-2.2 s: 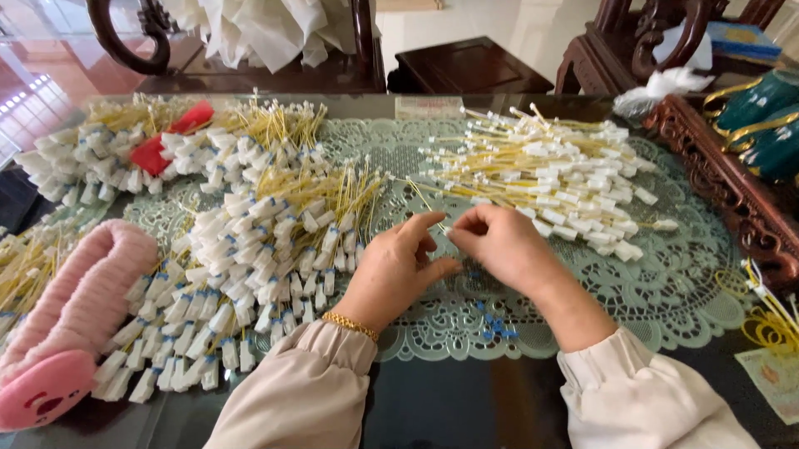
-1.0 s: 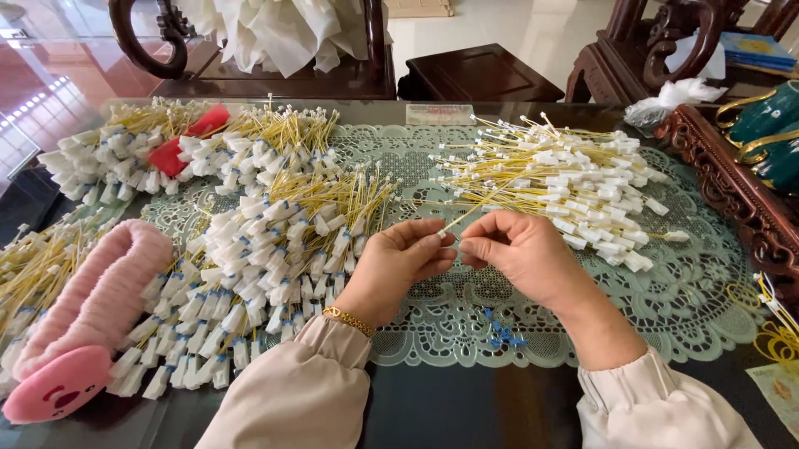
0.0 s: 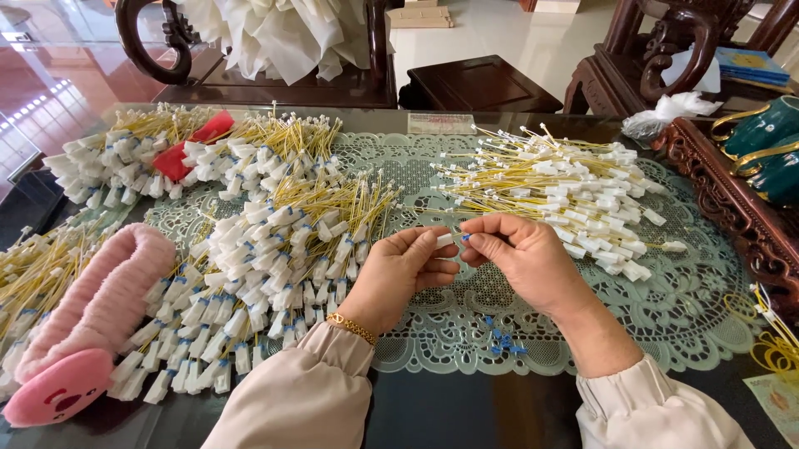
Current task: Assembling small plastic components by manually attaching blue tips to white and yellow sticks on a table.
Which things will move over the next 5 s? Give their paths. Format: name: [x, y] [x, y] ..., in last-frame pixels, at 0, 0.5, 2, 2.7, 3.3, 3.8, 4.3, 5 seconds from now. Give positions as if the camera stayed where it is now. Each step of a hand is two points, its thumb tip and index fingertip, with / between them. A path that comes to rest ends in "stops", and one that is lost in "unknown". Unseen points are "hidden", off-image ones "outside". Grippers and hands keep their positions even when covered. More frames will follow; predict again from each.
yellow stick with white connector: [457, 236] [458, 236] [463, 219] [458, 214] [441, 211] hidden hidden hidden
yellow stick with white connector: hidden hidden [469, 211] [469, 211] [469, 211] [450, 213] [440, 228] [443, 222]
small blue tip: [466, 237] [463, 240] [443, 231] [441, 222] [421, 215] hidden hidden hidden
left hand: [431, 232]/[447, 234] [432, 231]/[448, 235] [422, 230]/[437, 229] [418, 224]/[433, 217] [411, 217]/[416, 214] [366, 214]/[356, 219] [445, 263]/[447, 232] [436, 252]/[446, 232]
right hand: [471, 237]/[460, 231] [469, 239]/[459, 235] [450, 236]/[441, 226] [452, 236]/[442, 216] [440, 239]/[424, 220] [495, 232]/[494, 221] [471, 245]/[477, 244] [481, 326]/[500, 319]

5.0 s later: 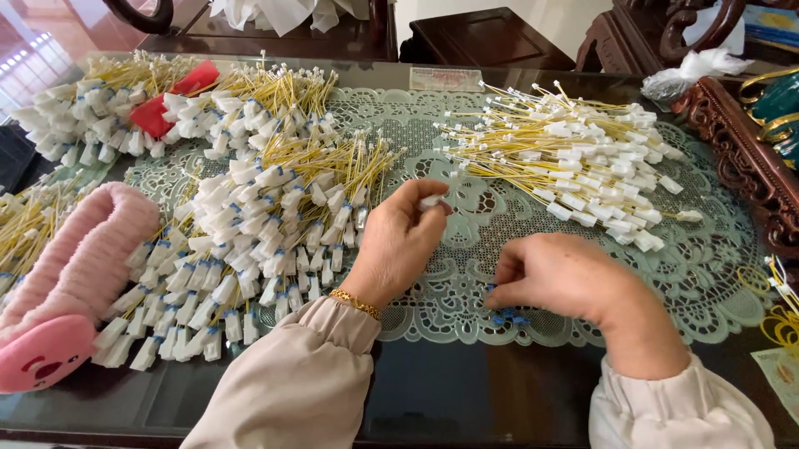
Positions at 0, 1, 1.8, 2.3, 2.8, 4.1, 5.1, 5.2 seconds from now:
yellow stick with white connector: [444, 187] [401, 172] [450, 180] [460, 199] [458, 208] [455, 203] [455, 198] [456, 194]
small blue tip: [491, 288] [449, 227] [462, 207] [463, 206] [460, 205] [457, 198] [459, 196] [462, 193]
left hand: [436, 219]/[447, 198] [384, 180]/[399, 166] [411, 193]/[424, 180] [447, 204]/[454, 201] [459, 211]/[460, 204] [454, 211]/[456, 198] [442, 206]/[448, 195] [437, 208]/[445, 198]
right hand: [482, 298]/[502, 291] [455, 230]/[445, 224] [469, 213]/[463, 210] [469, 216]/[462, 200] [463, 212]/[460, 206] [460, 203]/[454, 195] [460, 198]/[459, 179] [463, 199]/[468, 174]

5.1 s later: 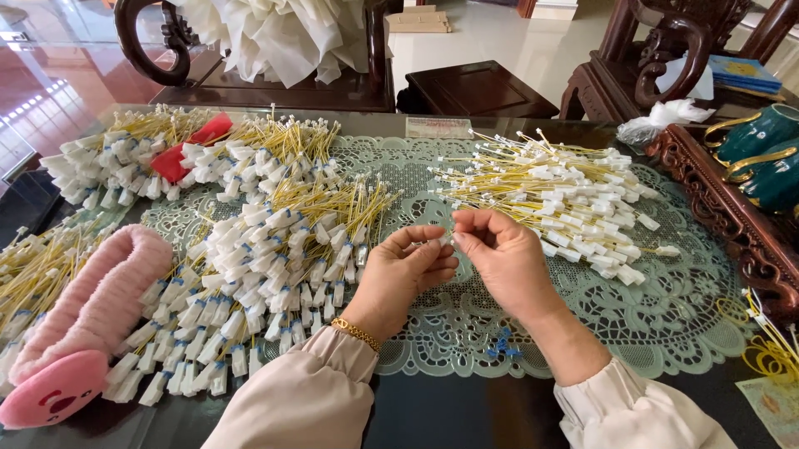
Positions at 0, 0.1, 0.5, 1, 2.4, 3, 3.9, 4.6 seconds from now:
yellow stick with white connector: [449, 234] [451, 231] [451, 242] [444, 237] [464, 227] [457, 225] hidden hidden
yellow stick with white connector: hidden hidden hidden hidden hidden hidden [514, 224] [514, 206]
small blue tip: [453, 233] [456, 231] [449, 238] [441, 235] [446, 236] [436, 235] hidden hidden
left hand: [437, 243]/[443, 232] [433, 244]/[440, 235] [443, 245]/[449, 239] [440, 242]/[442, 239] [441, 243]/[443, 232] [432, 240]/[435, 231] [421, 250]/[437, 240] [443, 252]/[450, 234]
right hand: [454, 235]/[452, 218] [457, 236]/[461, 213] [447, 244]/[455, 213] [442, 236]/[442, 235] [458, 235]/[447, 233] [449, 248]/[435, 233] [536, 226]/[538, 218] [518, 206]/[522, 199]

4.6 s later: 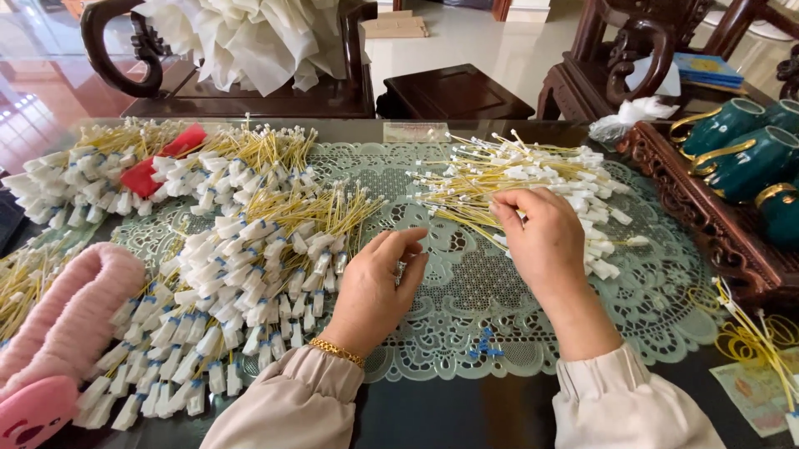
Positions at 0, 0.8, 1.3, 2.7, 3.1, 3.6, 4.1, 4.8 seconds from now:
yellow stick with white connector: [489, 207] [474, 216] [430, 230] [425, 234] [428, 232] [436, 238] [439, 238] [437, 229]
small blue tip: hidden hidden [486, 332] [452, 276] [441, 235] [442, 231] [438, 238] [434, 233]
left hand: [420, 257]/[426, 238] [452, 278]/[450, 253] [406, 241]/[424, 236] [405, 247]/[424, 241] [408, 247]/[418, 234] [398, 242]/[419, 236] [420, 248]/[430, 242] [421, 243]/[426, 235]
right hand: [494, 207]/[497, 200] [464, 211]/[465, 218] [494, 336]/[480, 323] [455, 269]/[456, 275] [446, 241]/[440, 238] [452, 231]/[442, 227] [441, 237]/[435, 233] [442, 232]/[436, 228]

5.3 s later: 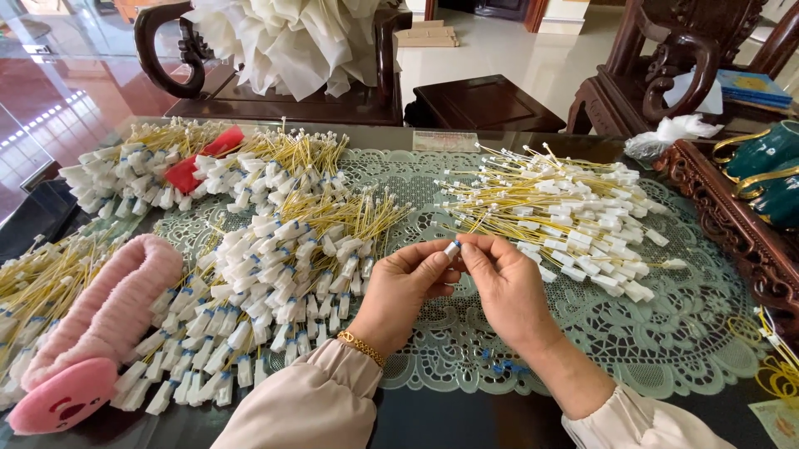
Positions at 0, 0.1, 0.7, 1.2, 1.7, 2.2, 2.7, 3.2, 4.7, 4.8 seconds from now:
yellow stick with white connector: hidden hidden hidden [500, 239] [474, 241] [522, 212] [494, 222] [468, 244] [467, 236] [468, 236]
small blue tip: hidden hidden hidden hidden hidden hidden hidden [484, 352] [460, 283] [457, 284]
left hand: [446, 254]/[452, 245] [443, 252]/[450, 244] [434, 249]/[439, 238] [365, 229]/[362, 227] [444, 268]/[454, 261] [420, 272]/[412, 273] [470, 279]/[469, 261] [439, 264]/[447, 256] [431, 256]/[443, 247] [432, 256]/[441, 247]
right hand: [468, 245]/[455, 242] [471, 244]/[455, 241] [456, 256]/[435, 240] [523, 270]/[530, 264] [490, 252]/[487, 247] [534, 220]/[523, 205] [477, 255]/[478, 232] [476, 344]/[480, 342] [467, 289]/[463, 284] [462, 288]/[457, 282]

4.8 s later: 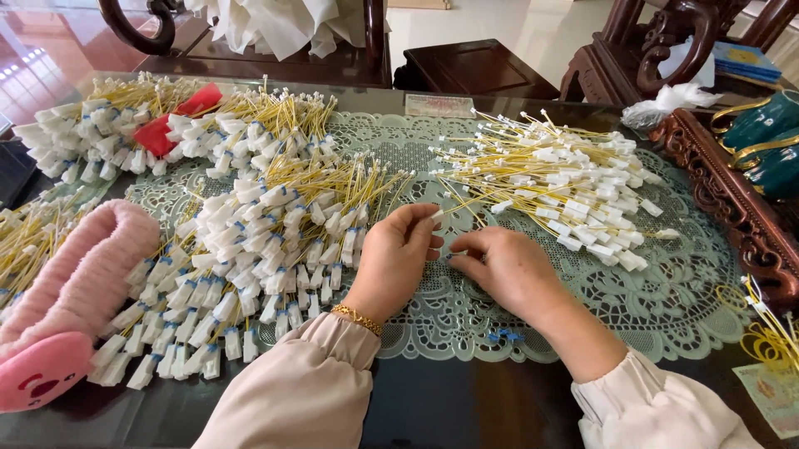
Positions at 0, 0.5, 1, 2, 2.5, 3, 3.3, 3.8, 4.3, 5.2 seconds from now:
yellow stick with white connector: [464, 203] [473, 210] [479, 214] [475, 214] [474, 211] hidden hidden hidden hidden hidden
yellow stick with white connector: [464, 205] [464, 205] [464, 205] [464, 205] [464, 205] [464, 205] [491, 207] [479, 205] [451, 184] [454, 185]
small blue tip: [452, 253] [466, 223] [469, 219] [459, 222] [453, 221] hidden hidden hidden hidden hidden
small blue tip: hidden hidden hidden hidden hidden hidden hidden hidden [488, 329] [476, 281]
left hand: [426, 224]/[436, 215] [438, 230]/[448, 222] [455, 234]/[462, 226] [439, 231]/[454, 215] [438, 230]/[452, 211] [364, 196]/[366, 181] [379, 202]/[387, 188] [481, 276]/[470, 242] [442, 242]/[446, 214] [439, 244]/[449, 219]
right hand: [458, 257]/[452, 251] [463, 231]/[468, 221] [467, 222]/[471, 214] [468, 228]/[461, 221] [464, 236]/[450, 222] [516, 213]/[512, 198] [482, 239]/[483, 226] [457, 249]/[471, 216] [489, 335]/[496, 319] [480, 275]/[477, 277]

